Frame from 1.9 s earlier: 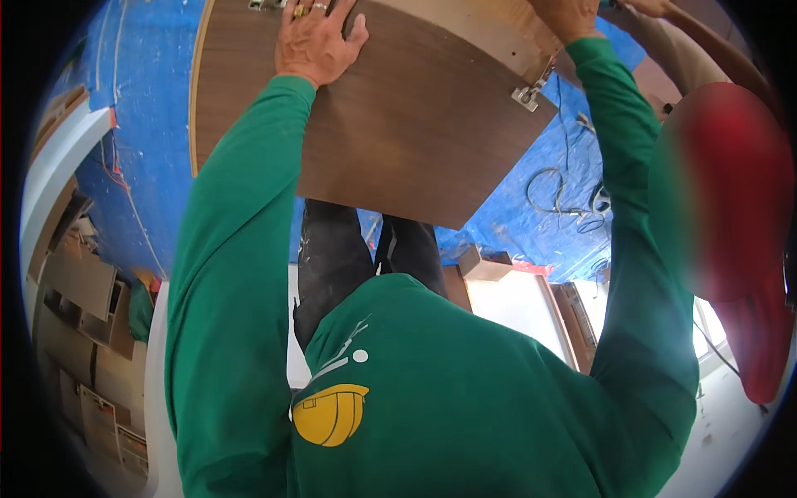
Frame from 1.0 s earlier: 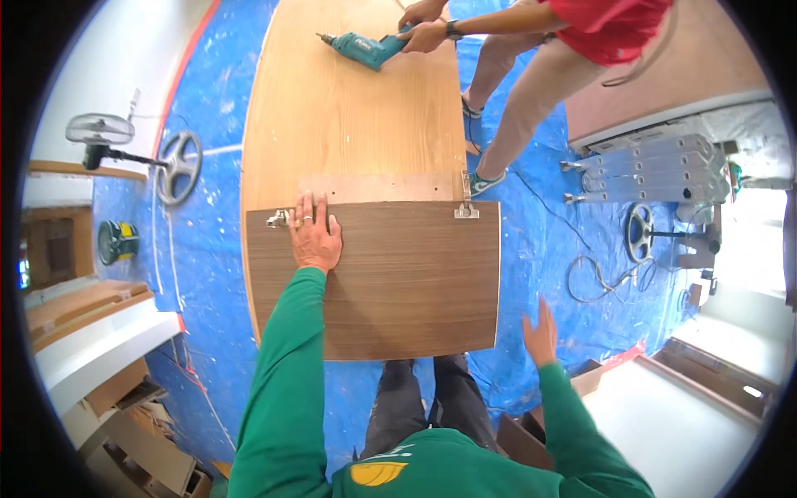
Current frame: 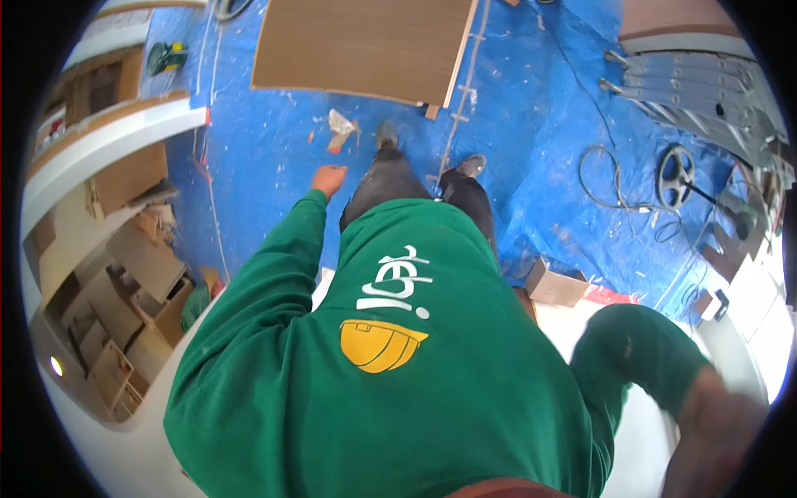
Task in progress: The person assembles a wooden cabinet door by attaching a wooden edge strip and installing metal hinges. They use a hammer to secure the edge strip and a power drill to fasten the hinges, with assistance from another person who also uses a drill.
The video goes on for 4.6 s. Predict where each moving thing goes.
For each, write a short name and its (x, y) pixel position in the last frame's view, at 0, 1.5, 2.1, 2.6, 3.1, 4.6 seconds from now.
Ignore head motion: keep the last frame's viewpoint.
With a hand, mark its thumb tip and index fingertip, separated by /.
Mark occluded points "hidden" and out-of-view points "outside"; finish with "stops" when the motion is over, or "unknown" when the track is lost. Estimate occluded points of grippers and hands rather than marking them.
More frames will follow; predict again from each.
left hand: (345, 167)/(341, 172) (392, 80)/(384, 59) (397, 34)/(375, 16) (394, 42)/(370, 25) (403, 36)/(380, 18) (394, 45)/(371, 24)
right hand: (699, 429)/(695, 408) (429, 252)/(440, 248) (450, 107)/(453, 121) outside unknown

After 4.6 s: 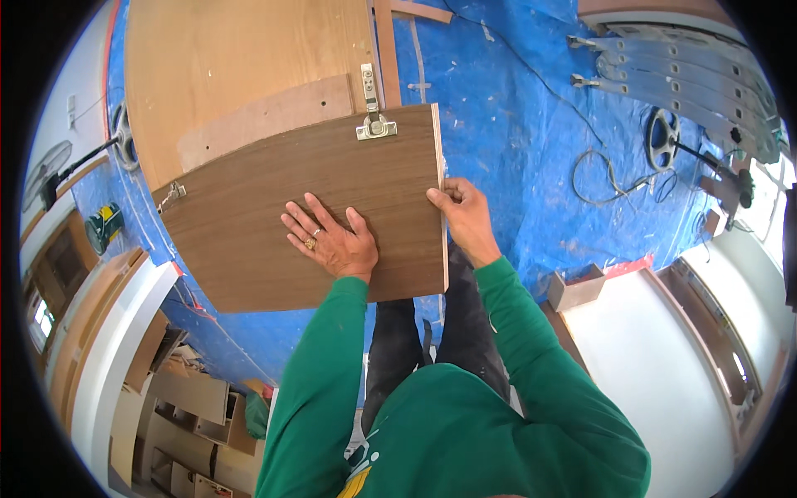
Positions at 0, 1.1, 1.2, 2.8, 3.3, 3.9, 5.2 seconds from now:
right hand: (430, 191)/(437, 188) (428, 210)/(440, 196) (430, 209)/(442, 191) outside (494, 4)/(443, 24) (512, 61)/outside (428, 148)/(454, 140)

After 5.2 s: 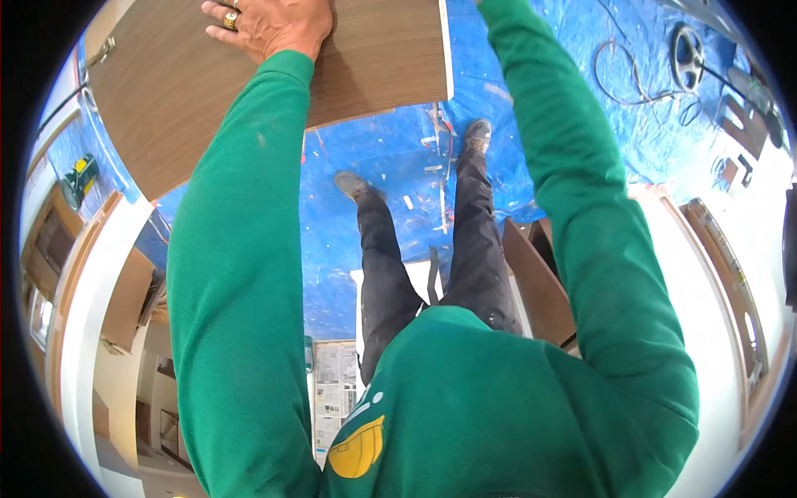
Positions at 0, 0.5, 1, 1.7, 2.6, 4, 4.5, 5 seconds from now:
wooden hand plane with teal blade: hidden (448, 62) (445, 57) (440, 51) (431, 24) (440, 42) outside (439, 1)
right hand: outside (431, 105)/(467, 95) outside (428, 94)/(465, 85) (412, 73)/(457, 64) (422, 83)/(462, 72) unknown

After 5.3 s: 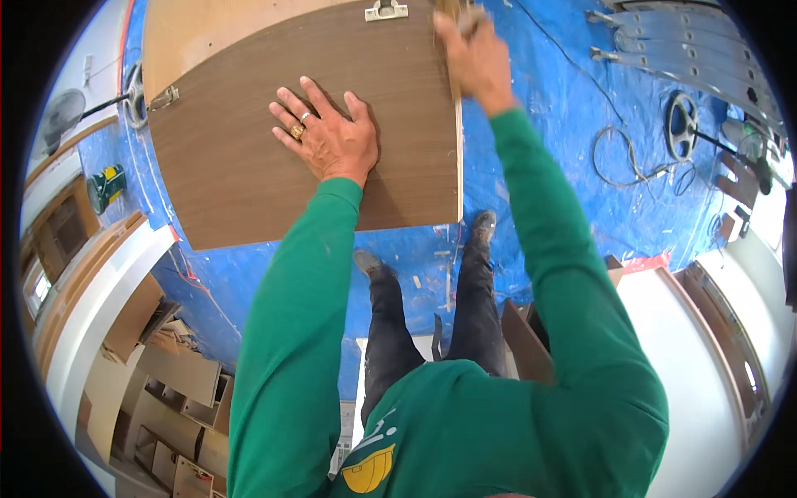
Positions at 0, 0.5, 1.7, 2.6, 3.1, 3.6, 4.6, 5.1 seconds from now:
wooden hand plane with teal blade: (453, 19) (459, 144) (457, 134) (460, 142) (461, 39) (462, 113) (453, 118) (458, 44)
right hand: (436, 21)/(473, 28) (442, 178)/(476, 170) (441, 172)/(474, 154) (445, 177)/(472, 164) outside (445, 143)/(475, 129) (438, 152)/(463, 146) (441, 37)/(477, 40)

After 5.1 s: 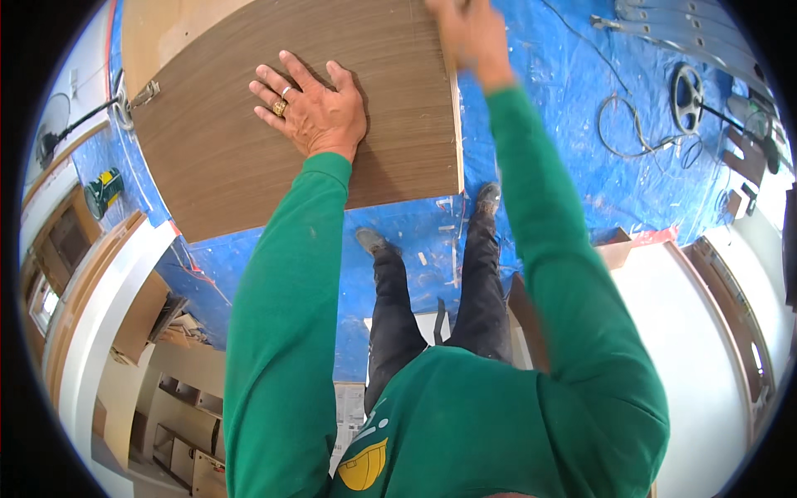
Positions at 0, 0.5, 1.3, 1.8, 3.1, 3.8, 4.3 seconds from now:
wooden hand plane with teal blade: (448, 10) (448, 33) (453, 88) (444, 7) (454, 70) (476, 109) (489, 283)
right hand: (429, 2)/(469, 6) (430, 70)/(466, 57) (438, 122)/(471, 115) outside/(463, 2) (435, 107)/(471, 95) (462, 149)/(493, 142) (501, 308)/(506, 286)

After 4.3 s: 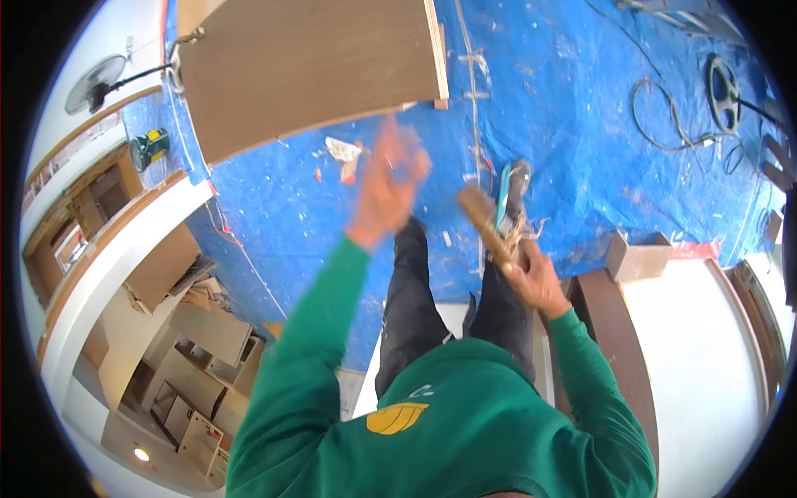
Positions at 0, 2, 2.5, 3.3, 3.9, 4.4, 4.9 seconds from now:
wooden hand plane with teal blade: (494, 233) (433, 231) (441, 261) (537, 223) (467, 99) (452, 93) (444, 9)
left hand: (421, 160)/(390, 118) (442, 222)/(425, 202) (460, 216)/(468, 234) (397, 91)/(388, 95) (384, 41)/(343, 18) (388, 35)/(345, 14) (389, 36)/(346, 15)
right hand: (506, 262)/(516, 242) (446, 231)/(449, 224) (514, 238)/(527, 192) (532, 301)/(562, 229) (464, 132)/(490, 97) (447, 132)/(477, 98) (438, 17)/outside

